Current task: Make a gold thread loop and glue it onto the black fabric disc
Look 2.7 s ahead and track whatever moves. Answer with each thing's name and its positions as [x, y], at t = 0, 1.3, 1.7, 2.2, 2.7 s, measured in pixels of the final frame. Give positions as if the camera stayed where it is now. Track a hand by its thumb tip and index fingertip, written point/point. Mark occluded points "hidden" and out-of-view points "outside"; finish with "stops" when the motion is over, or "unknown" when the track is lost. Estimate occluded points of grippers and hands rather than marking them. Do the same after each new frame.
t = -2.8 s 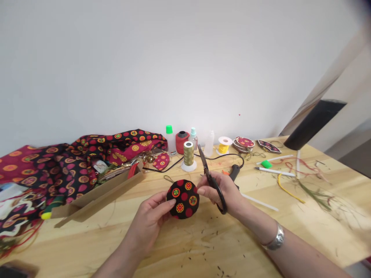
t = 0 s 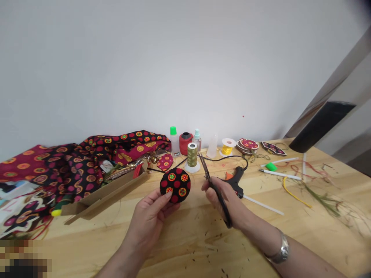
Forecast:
black-handled scissors: [213, 188] [202, 194] stops
right hand: [202, 190]/[205, 192] [194, 203]/[204, 194] stops

